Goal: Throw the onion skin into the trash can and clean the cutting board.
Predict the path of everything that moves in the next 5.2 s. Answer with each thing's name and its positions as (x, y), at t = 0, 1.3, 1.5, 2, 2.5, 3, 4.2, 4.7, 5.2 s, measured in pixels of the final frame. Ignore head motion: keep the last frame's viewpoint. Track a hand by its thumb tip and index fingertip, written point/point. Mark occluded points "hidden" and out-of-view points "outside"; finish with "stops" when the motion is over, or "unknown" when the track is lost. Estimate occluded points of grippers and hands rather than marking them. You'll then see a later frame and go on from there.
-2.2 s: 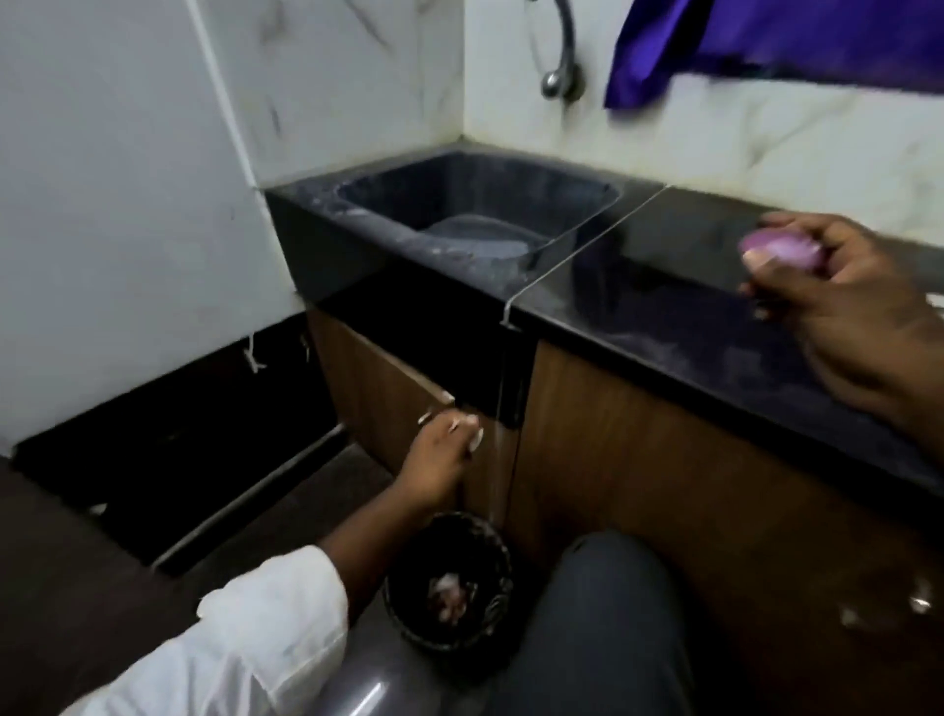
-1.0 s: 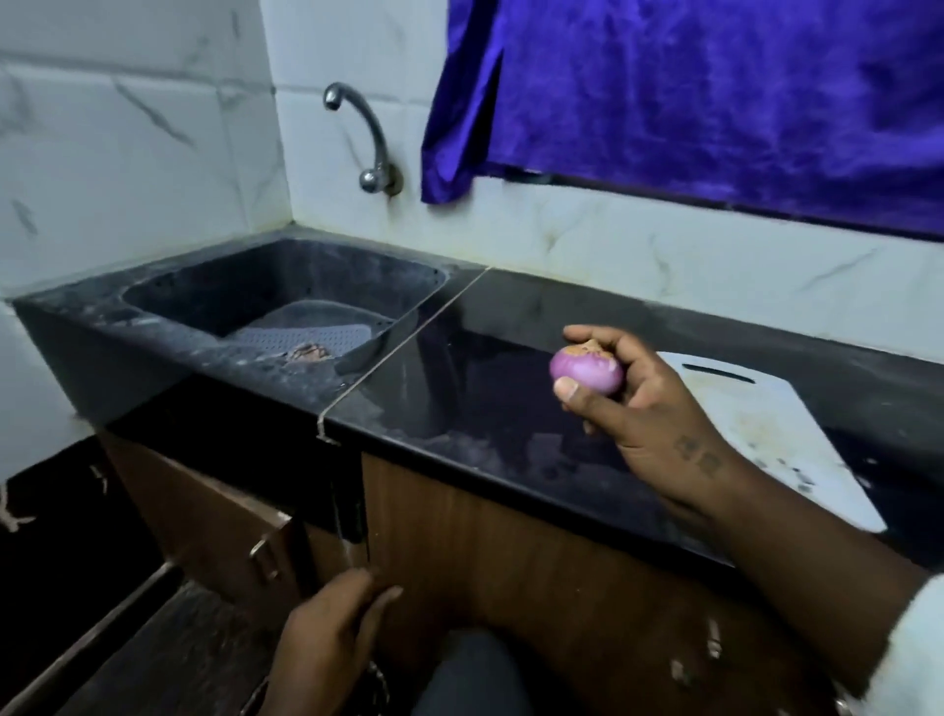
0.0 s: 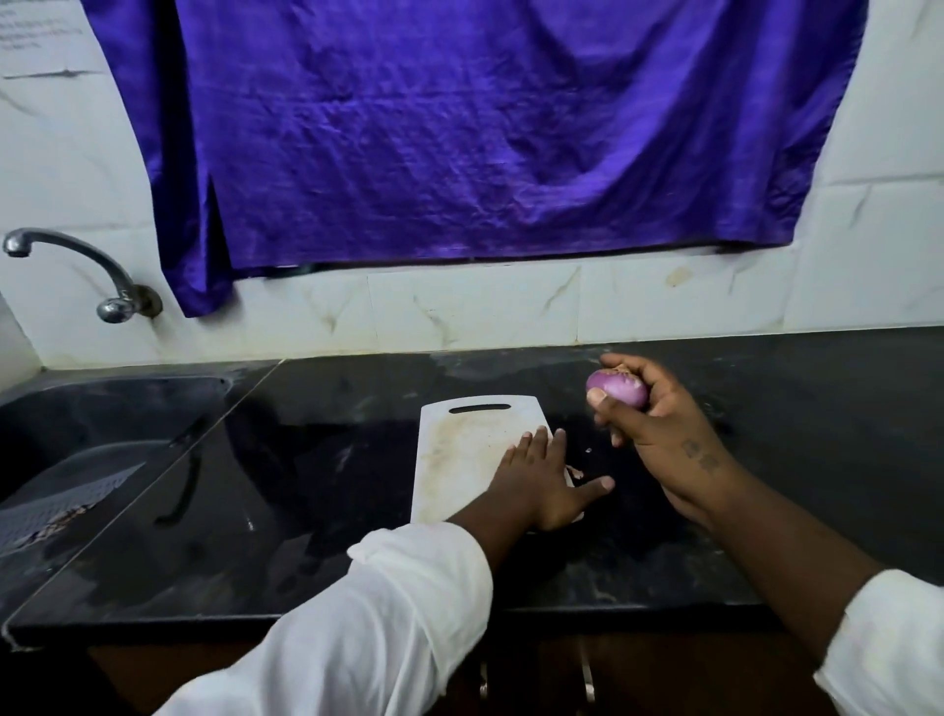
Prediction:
peeled red onion: (617, 388) (622, 387) (612, 387) (618, 382) (606, 388) (594, 391) (92, 578) hidden hidden
bunch of onion skin scraps: (574, 475) (546, 487) (541, 490) (528, 498) hidden hidden outside hidden hidden
left hand: (607, 480)/(557, 428) (544, 455)/(543, 450) (552, 490)/(559, 470) (508, 480)/(529, 482) (531, 497)/(536, 498) (488, 514)/(513, 505) outside unknown
right hand: (590, 396)/(601, 358) (597, 393)/(607, 357) (587, 396)/(597, 356) (588, 391)/(601, 352) (578, 396)/(590, 356) (565, 401)/(578, 360) (38, 602)/(95, 536) unknown

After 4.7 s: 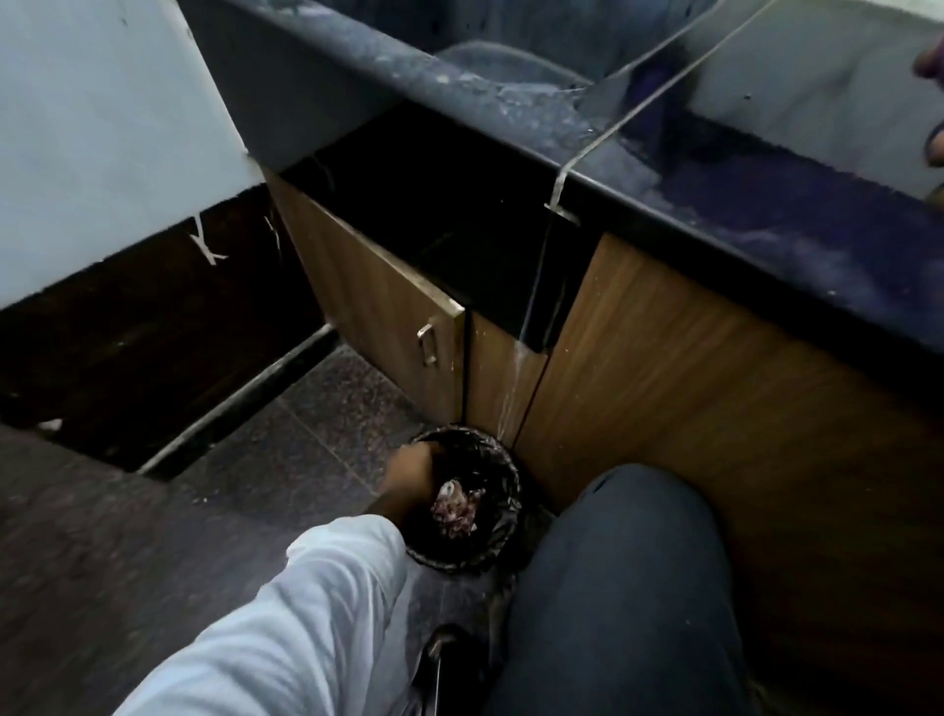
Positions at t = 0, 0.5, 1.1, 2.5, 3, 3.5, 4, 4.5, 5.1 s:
peeled red onion: hidden hidden hidden outside (825, 306) (547, 384) (568, 369) outside outside
small purple onion skin piece: hidden hidden outside outside (686, 310) hidden hidden hidden hidden

